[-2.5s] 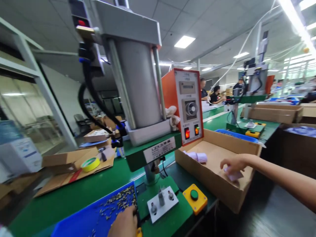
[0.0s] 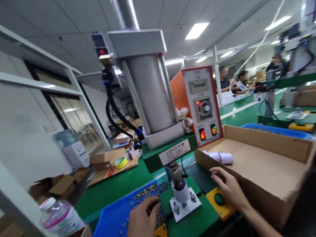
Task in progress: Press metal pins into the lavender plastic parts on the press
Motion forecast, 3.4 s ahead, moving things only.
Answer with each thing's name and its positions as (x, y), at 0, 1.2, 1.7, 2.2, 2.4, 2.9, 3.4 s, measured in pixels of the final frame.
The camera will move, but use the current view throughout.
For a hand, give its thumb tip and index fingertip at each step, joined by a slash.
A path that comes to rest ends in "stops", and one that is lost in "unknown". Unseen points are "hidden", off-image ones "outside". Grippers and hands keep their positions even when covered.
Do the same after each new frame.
lavender plastic cylindrical part: (181, 192) (181, 192) (181, 192) (181, 192) (181, 192) (181, 192) (185, 198)
left hand: (157, 201)/(160, 199) (183, 196)/(181, 195) unknown
right hand: (214, 178)/(211, 176) (221, 189)/(216, 187) unknown

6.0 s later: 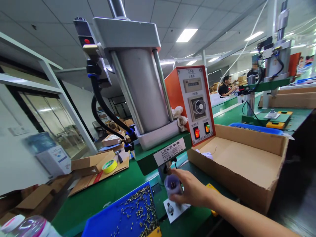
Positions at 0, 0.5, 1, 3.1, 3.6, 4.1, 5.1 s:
right hand: (173, 201)/(165, 177) (208, 198)/(203, 189) (186, 197)/(184, 171) (215, 208)/(210, 201) (211, 198)/(205, 183) (174, 201)/(179, 166) (218, 208)/(213, 198)

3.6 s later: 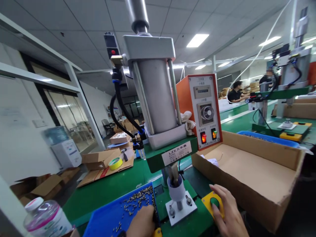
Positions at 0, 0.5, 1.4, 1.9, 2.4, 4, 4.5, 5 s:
lavender plastic cylindrical part: (213, 162) (213, 162) (213, 162) (215, 158) (218, 154) (177, 190) stops
right hand: (214, 204)/(209, 188) (177, 201)/(184, 168) (222, 214)/(216, 203) unknown

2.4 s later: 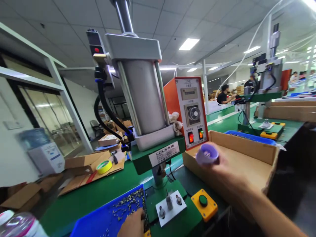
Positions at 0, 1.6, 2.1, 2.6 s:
lavender plastic cylindrical part: (207, 155) (167, 192) stops
right hand: (199, 162)/(197, 149) (166, 208)/(163, 190) (209, 210)/(204, 204) (167, 200)/(170, 170)

